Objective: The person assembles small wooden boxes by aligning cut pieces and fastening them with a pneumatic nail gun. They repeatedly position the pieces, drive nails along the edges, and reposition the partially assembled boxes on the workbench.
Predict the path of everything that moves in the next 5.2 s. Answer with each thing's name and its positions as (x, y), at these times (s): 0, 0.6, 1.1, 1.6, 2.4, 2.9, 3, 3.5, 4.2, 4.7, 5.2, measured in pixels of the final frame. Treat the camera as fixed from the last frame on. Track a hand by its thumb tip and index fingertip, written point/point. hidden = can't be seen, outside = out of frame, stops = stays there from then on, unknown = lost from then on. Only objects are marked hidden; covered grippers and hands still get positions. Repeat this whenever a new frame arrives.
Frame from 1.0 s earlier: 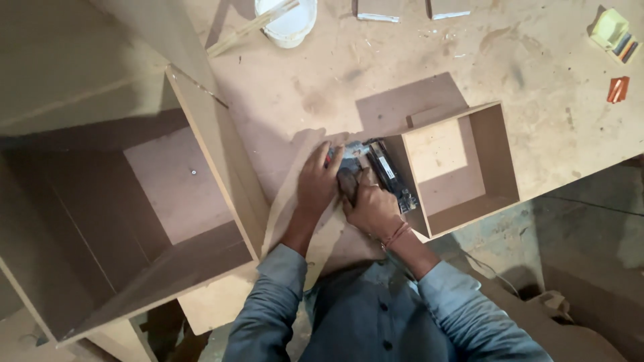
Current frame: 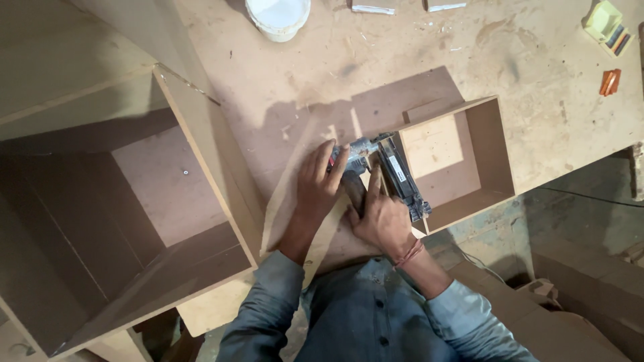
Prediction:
pneumatic nail gun: (374, 173) (380, 176) (490, 211) (559, 251) (482, 223) (472, 208) (472, 208) (479, 208) (483, 208) (487, 208) (491, 210)
small open wooden box: (448, 164) (448, 164) (435, 139) (443, 133) (464, 90) (469, 80) (468, 80) (471, 77) (476, 79) (482, 85) (481, 86)
left hand: (337, 167)/(345, 146) (338, 170)/(343, 150) (427, 225)/(428, 183) (432, 213)/(455, 172) (474, 183)/(518, 166) (482, 170)/(527, 159) (483, 170)/(527, 159) (484, 165)/(529, 154) (488, 162)/(526, 155) (528, 160)/(519, 153) (526, 159)/(516, 153)
right hand: (349, 209)/(385, 161) (358, 215)/(391, 166) (487, 257)/(511, 207) (544, 275)/(564, 249) (480, 237)/(474, 223) (468, 224)/(464, 207) (467, 224)/(464, 207) (473, 223)/(471, 206) (477, 224)/(475, 207) (480, 227)/(480, 207) (484, 228)/(484, 210)

